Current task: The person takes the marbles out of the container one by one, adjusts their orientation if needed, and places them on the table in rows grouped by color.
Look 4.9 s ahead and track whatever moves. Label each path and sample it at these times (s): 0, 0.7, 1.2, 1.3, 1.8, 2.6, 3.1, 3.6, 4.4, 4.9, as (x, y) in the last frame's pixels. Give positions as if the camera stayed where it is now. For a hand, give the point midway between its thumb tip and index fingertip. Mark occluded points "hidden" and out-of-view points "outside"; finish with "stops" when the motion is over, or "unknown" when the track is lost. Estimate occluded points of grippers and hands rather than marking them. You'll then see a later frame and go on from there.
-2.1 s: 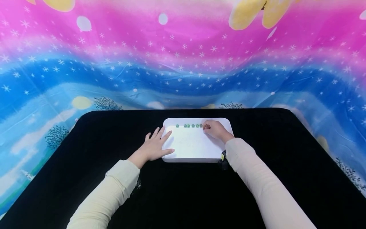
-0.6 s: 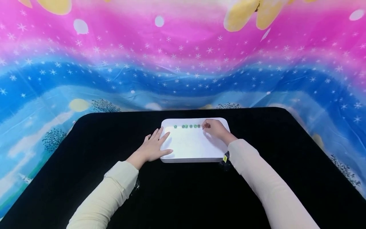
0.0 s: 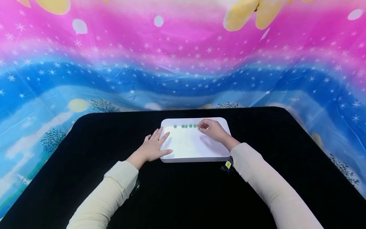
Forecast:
clear reddish glass marble: (199, 129) (196, 134) (194, 139) (193, 140) (189, 146) (182, 157) (177, 164) (174, 171) (170, 175) (169, 177)
right hand: (200, 129) (197, 134) (196, 139) (195, 140) (191, 146) (183, 158) (178, 164) (176, 171) (171, 176) (170, 178)

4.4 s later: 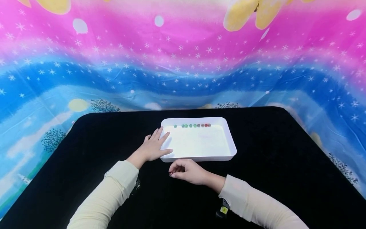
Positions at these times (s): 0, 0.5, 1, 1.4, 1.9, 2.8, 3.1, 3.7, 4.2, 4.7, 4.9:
right hand: (171, 175) (170, 177) (170, 178) (169, 179) (170, 180) (171, 181) (171, 180) (176, 173) (180, 167) (186, 158) (188, 155)

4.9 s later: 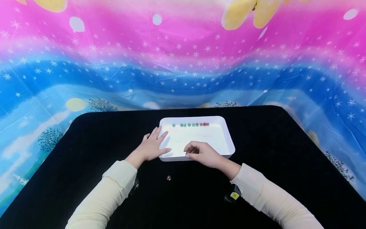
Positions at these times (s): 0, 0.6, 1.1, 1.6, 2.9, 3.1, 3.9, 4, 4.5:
right hand: (187, 154) (193, 145) (198, 138) (201, 132) (206, 121) (207, 120) (211, 119) stops

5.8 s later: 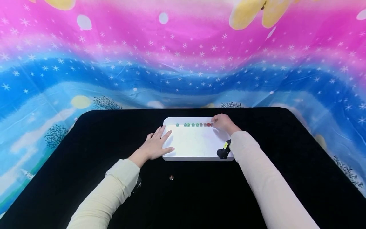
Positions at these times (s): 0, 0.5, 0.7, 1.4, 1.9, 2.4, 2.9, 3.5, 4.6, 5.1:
red glass marble: (212, 125) (212, 125) (212, 125) (212, 125) (212, 125) (213, 126) (212, 125) (209, 123) (199, 125) (195, 135)
right hand: (215, 124) (214, 125) (214, 125) (214, 126) (215, 127) (216, 129) (215, 127) (211, 123) (200, 127) (197, 136)

